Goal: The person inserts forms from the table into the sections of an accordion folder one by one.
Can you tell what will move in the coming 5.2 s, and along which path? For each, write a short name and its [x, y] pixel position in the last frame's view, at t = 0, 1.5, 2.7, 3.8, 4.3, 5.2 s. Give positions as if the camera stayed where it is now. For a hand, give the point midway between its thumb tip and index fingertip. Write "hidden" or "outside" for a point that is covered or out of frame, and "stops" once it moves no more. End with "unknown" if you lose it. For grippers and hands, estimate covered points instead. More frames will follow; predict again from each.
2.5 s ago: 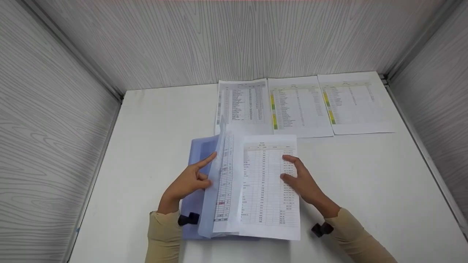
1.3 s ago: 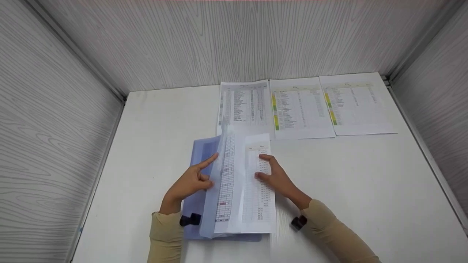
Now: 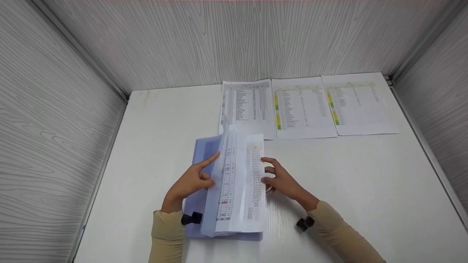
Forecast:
form with yellow-green stripe: [304, 107] [304, 107] [304, 107] [306, 117] [305, 128] [304, 128]
right hand: [258, 164] [246, 167] [298, 133] [300, 149] [304, 158] [319, 139]

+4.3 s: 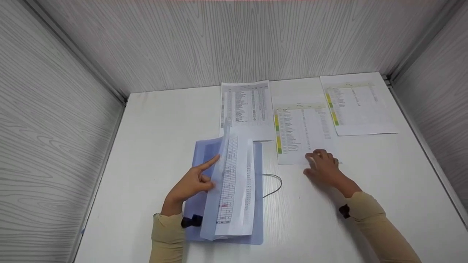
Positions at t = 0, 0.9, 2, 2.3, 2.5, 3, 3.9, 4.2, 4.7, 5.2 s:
form with yellow-green stripe: [305, 129] [304, 129] [304, 141] [306, 144] [311, 142] [323, 132] [306, 129] [299, 128] [290, 128] [292, 130]
right hand: [303, 159] [318, 140] [323, 150] [325, 149] [329, 148] [341, 140] [323, 136] [316, 135] [307, 138] [309, 139]

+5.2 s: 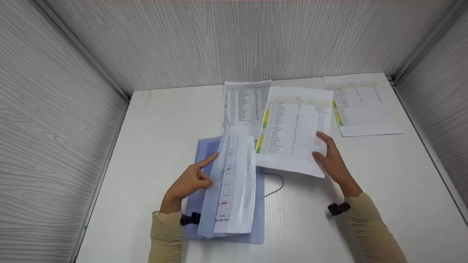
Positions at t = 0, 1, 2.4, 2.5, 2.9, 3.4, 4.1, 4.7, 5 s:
form with yellow-green stripe: [295, 130] [287, 151] [276, 186] [277, 187] [277, 191] [275, 189] [271, 186] [267, 186] [267, 184]
right hand: [312, 139] [305, 156] [293, 189] [294, 190] [294, 193] [292, 190] [286, 187] [278, 188] [278, 184]

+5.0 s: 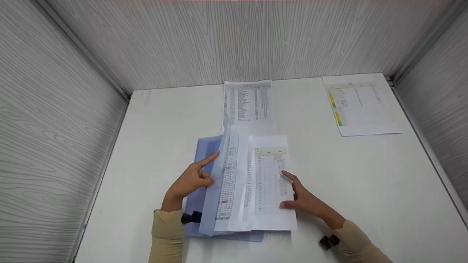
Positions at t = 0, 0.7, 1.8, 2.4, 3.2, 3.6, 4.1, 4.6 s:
form with yellow-green stripe: [266, 183] [265, 181] [261, 181] stops
right hand: [277, 183] [279, 171] [262, 170] [265, 170] [258, 171] [258, 172] [269, 151] [270, 134]

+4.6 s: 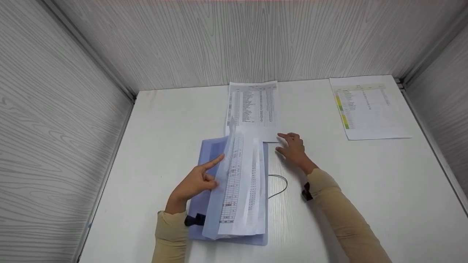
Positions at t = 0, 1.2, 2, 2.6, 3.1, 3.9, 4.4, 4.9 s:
form with gray table: [253, 112] [264, 113] [289, 116] [299, 120] [304, 125] [306, 134] stops
right hand: [275, 137] [283, 138] [306, 144] [316, 149] [326, 155] [330, 161] [324, 141] [324, 140]

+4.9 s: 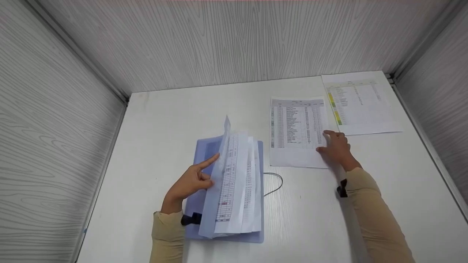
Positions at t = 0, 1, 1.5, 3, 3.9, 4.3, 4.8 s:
form with gray table: [299, 131] [307, 136] [311, 135] [293, 137] [290, 137] stops
left hand: [214, 165] [212, 165] [211, 165] [205, 162] [205, 162] [203, 168] [203, 168]
right hand: [318, 137] [323, 138] [331, 138] [312, 145] [306, 147] stops

